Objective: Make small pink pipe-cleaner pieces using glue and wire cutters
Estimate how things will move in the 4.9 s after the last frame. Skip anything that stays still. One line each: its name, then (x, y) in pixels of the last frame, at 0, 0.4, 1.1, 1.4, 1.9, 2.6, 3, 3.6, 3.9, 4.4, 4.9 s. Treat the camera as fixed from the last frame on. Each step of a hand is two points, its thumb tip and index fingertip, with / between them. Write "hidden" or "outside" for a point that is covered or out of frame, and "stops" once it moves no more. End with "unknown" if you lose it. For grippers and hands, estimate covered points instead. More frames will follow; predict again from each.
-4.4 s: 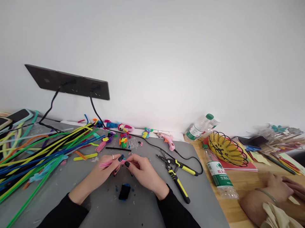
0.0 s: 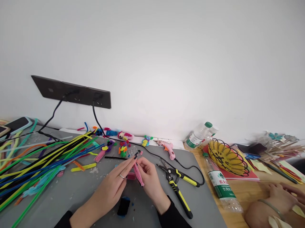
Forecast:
pink and blue pipe-cleaner figure: (137, 170) (133, 176) (133, 184) (132, 182) (120, 160) (128, 174) (130, 173) (124, 169) (121, 168) stops
pink hot glue gun: (169, 149) (169, 149) (169, 149) (169, 149) (169, 149) (170, 148) (167, 149) (157, 147) (147, 158) (141, 162) (140, 163)
short folded pink pipe-cleaner piece: (131, 176) hidden hidden hidden (131, 175) (137, 158) (137, 158) (137, 158) hidden hidden hidden
left hand: (123, 174)/(136, 159) (124, 173)/(136, 163) (123, 174)/(132, 175) (122, 173)/(130, 176) (116, 161)/(117, 160) (124, 171)/(125, 175) (124, 173)/(125, 177) (120, 170)/(122, 171) (119, 171)/(120, 170) stops
right hand: (134, 162)/(135, 170) (127, 168)/(130, 174) (126, 175)/(128, 180) (125, 174)/(126, 182) (132, 178)/(129, 175) (169, 148)/(170, 148) (169, 152)/(170, 152) (154, 153)/(159, 146) (147, 162)/(151, 154) (143, 166)/(146, 156) (141, 167)/(143, 156)

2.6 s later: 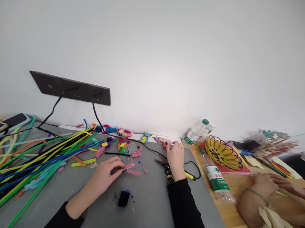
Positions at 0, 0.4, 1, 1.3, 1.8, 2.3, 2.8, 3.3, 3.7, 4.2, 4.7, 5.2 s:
pink and blue pipe-cleaner figure: (128, 169) (129, 168) (123, 164) (121, 163) (121, 166) (119, 165) stops
pink hot glue gun: (168, 144) (166, 145) (155, 145) (146, 155) (140, 159) stops
left hand: (124, 166)/(124, 170) (124, 168)/(125, 172) (119, 165)/(121, 166) (119, 165)/(119, 165) (121, 167)/(119, 167) (119, 167)/(117, 166) (119, 165)/(117, 164) stops
right hand: (167, 144)/(168, 144) (167, 148)/(168, 148) (153, 149)/(158, 142) (146, 157)/(150, 150) (142, 161)/(144, 152) (140, 162)/(142, 152) stops

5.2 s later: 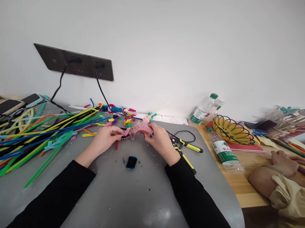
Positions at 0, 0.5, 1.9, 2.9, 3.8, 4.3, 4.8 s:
pink and blue pipe-cleaner figure: (126, 134) (126, 134) (128, 134) (129, 134) (129, 134) (131, 134) (133, 135)
pink hot glue gun: (143, 127) (144, 126) (148, 126) (152, 125) (154, 125) (168, 117) (168, 123)
right hand: (147, 135)/(147, 128) (148, 134)/(147, 128) (154, 133)/(152, 128) (157, 132)/(155, 128) (159, 131)/(157, 126) (168, 124)/(171, 121) (167, 125)/(170, 126)

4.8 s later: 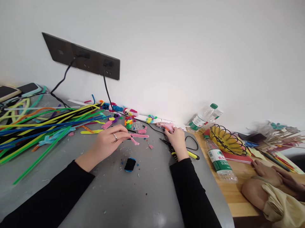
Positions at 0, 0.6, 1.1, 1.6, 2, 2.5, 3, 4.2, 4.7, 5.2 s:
pink and blue pipe-cleaner figure: (135, 137) (137, 136) (138, 135) (139, 134) (139, 134) (138, 134) (140, 134) stops
left hand: (127, 132)/(130, 140) (128, 134)/(133, 138) (128, 134)/(135, 138) (130, 135)/(135, 138) (131, 136)/(133, 137) (131, 135)/(132, 133) (133, 135)/(135, 136) (129, 135)/(132, 137) (129, 136)/(132, 140) (129, 135)/(131, 135)
right hand: (167, 130)/(170, 130) (135, 145)/(137, 132) (133, 141)/(134, 134) (135, 140)/(136, 134) (137, 137)/(137, 133) (139, 135)/(138, 135) (140, 135)/(137, 135) (140, 136)/(138, 133) (144, 135)/(143, 130) (145, 132)/(144, 133)

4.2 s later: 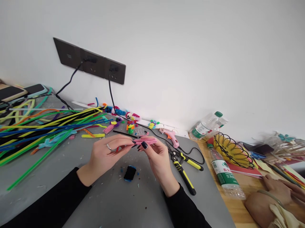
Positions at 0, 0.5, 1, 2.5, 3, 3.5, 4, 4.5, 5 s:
pink and blue pipe-cleaner figure: (142, 141) (143, 141) (143, 142) (139, 144) (137, 145) stops
right hand: (142, 143)/(141, 141) (146, 143)/(145, 137) (148, 140)/(146, 140) (144, 142)/(143, 144) (140, 146)/(141, 145) (143, 146)/(138, 145) stops

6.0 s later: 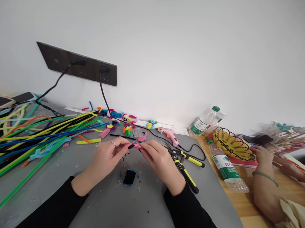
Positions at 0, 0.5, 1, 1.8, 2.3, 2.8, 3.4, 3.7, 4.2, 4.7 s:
left hand: (130, 143)/(129, 148) (131, 143)/(130, 148) (132, 147)/(131, 150) stops
right hand: (142, 149)/(136, 146) (142, 149)/(136, 146) (140, 151)/(137, 148) (139, 152)/(137, 151) (140, 152)/(136, 152) (140, 153)/(136, 153) (139, 152)/(135, 150) (139, 153)/(135, 152) (140, 151)/(136, 153) (139, 153)/(135, 156)

